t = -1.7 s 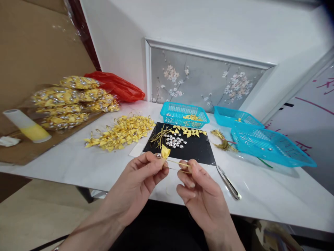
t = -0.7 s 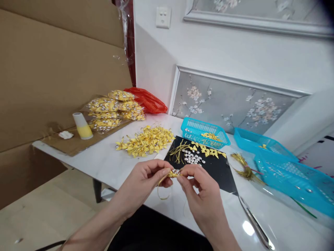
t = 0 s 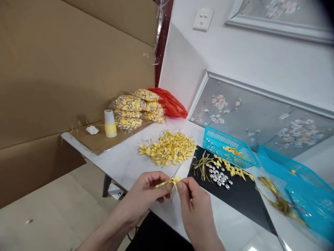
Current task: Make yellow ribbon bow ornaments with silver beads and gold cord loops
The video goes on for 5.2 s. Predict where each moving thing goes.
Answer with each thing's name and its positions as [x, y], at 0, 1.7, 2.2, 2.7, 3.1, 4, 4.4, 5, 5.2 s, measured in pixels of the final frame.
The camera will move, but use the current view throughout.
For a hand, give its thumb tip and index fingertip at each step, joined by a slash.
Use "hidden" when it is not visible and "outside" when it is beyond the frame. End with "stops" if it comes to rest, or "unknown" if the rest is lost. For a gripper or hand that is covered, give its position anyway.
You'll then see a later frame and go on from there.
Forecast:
sewing needle with yellow thread: hidden hidden hidden hidden hidden [309, 232] [307, 232] [299, 238] [298, 246]
left hand: [178, 185]/[175, 190] [228, 205]/[231, 211] [219, 203]/[221, 210] [213, 199]/[215, 205] [189, 183]/[186, 170] [260, 211]/[258, 217] [282, 236]/[267, 240] [244, 209]/[244, 205] [267, 242]/outside

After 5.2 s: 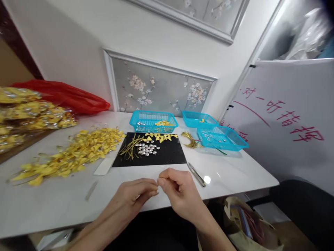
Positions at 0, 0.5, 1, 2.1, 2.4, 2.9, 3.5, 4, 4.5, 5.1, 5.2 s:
yellow ribbon bow: hidden hidden hidden hidden hidden hidden hidden [149, 138] [153, 145] [163, 164] [163, 168]
sewing needle with yellow thread: [158, 183] [155, 183] [162, 167] [202, 165] [181, 167] [176, 170] [174, 171] [174, 170] [173, 170] [165, 169] [167, 160]
left hand: [155, 191]/[161, 196] [143, 184]/[131, 189] [133, 180]/[127, 182] [142, 180]/[145, 183] [140, 158]/[141, 155] unknown
right hand: [160, 181]/[159, 191] [157, 182]/[159, 193] [164, 167]/[161, 171] [201, 159]/[205, 163] [181, 165]/[181, 169] [177, 171]/[173, 172] [176, 172]/[171, 173] [176, 172]/[171, 176] [176, 171]/[171, 175] [163, 169]/[160, 170] [166, 171]/[161, 172]

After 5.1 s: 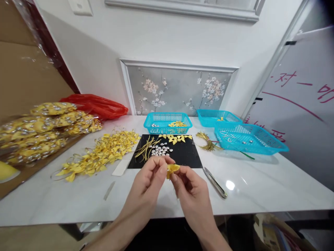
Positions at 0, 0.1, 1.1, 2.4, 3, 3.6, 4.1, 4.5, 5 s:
yellow ribbon bow: [171, 169] [169, 174] [135, 191] [144, 193] [144, 195] [144, 197] stops
sewing needle with yellow thread: [174, 174] [176, 165] [172, 184] [163, 188] [167, 190] [167, 190] [168, 190] hidden hidden
left hand: [166, 164]/[168, 172] [157, 163]/[164, 171] [149, 190]/[150, 184] [155, 189]/[157, 193] [155, 189]/[154, 196] [155, 191]/[154, 198] [156, 192]/[155, 200] [156, 193]/[155, 201] [155, 196]/[154, 198]
right hand: [172, 175]/[169, 176] [174, 177]/[169, 178] [176, 190]/[174, 178] [167, 192]/[154, 194] [168, 193]/[156, 199] [169, 193]/[159, 203] [169, 193]/[157, 197] [168, 194]/[157, 197] [166, 196]/[157, 199]

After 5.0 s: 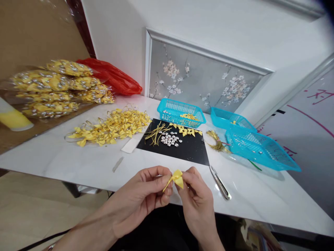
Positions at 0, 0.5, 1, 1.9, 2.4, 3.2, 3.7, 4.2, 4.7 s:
yellow ribbon bow: [175, 178] [174, 178] [174, 178] [173, 169] stops
silver bead: hidden hidden hidden hidden hidden hidden [182, 171] [177, 177] [179, 179]
sewing needle with yellow thread: hidden hidden hidden [172, 174] [189, 172] [211, 170] [188, 172] [181, 175] [182, 178]
left hand: [174, 178]/[170, 180] [173, 179]/[170, 178] [173, 178]/[170, 180] [174, 169]/[175, 172] [167, 163]/[169, 168] [189, 145]/[189, 143] [186, 168]/[186, 167] [181, 179]/[179, 173] [181, 180]/[180, 176]

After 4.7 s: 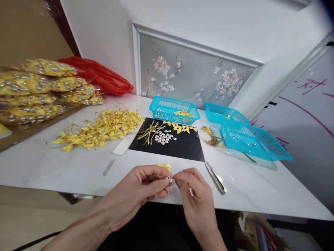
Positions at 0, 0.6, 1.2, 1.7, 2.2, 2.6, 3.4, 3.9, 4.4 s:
yellow ribbon bow: [164, 167] [164, 167] [164, 167] [166, 170] [170, 168] [174, 173] [177, 174] [178, 178] [176, 180]
silver bead: [170, 181] [167, 181] [154, 167] hidden hidden hidden hidden hidden hidden
sewing needle with yellow thread: [174, 179] [172, 182] [203, 177] [231, 192] [196, 184] [179, 179] stops
left hand: [172, 182]/[172, 177] [172, 183]/[175, 179] [155, 166]/[159, 166] [159, 171]/[165, 176] [162, 172]/[171, 175] [160, 178]/[172, 181] [158, 187]/[176, 183] [157, 186]/[178, 191] [155, 191]/[176, 190]
right hand: [181, 178]/[169, 180] [176, 183]/[168, 178] [211, 175]/[204, 176] [232, 185]/[230, 196] [252, 221]/[234, 218] [189, 191]/[178, 180] [190, 191]/[180, 180] [192, 191]/[181, 182] [193, 195]/[178, 180]

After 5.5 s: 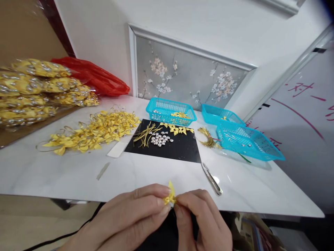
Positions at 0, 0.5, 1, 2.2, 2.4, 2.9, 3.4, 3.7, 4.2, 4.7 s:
yellow ribbon bow: [170, 196] [168, 197] [169, 194] [167, 209] [167, 211] [165, 195] [164, 184] [167, 178] [159, 176] [158, 176]
silver bead: hidden hidden hidden [162, 207] [162, 212] [160, 198] [162, 186] [164, 184] hidden hidden
gold cord loop: hidden hidden [161, 220] [157, 224] [158, 219] [158, 208] [158, 200] [160, 193] [162, 186] hidden
sewing needle with yellow thread: [175, 200] [174, 199] hidden [196, 157] [200, 156] [196, 163] [173, 179] [170, 184] [216, 172] [189, 169]
right hand: [184, 202]/[175, 209] [182, 201]/[170, 204] [175, 198]/[168, 203] [200, 152]/[202, 156] [207, 150]/[208, 154] [197, 162]/[196, 163] [173, 179]/[169, 195] [172, 187]/[165, 189] [221, 184]/[218, 168] [194, 176]/[185, 164]

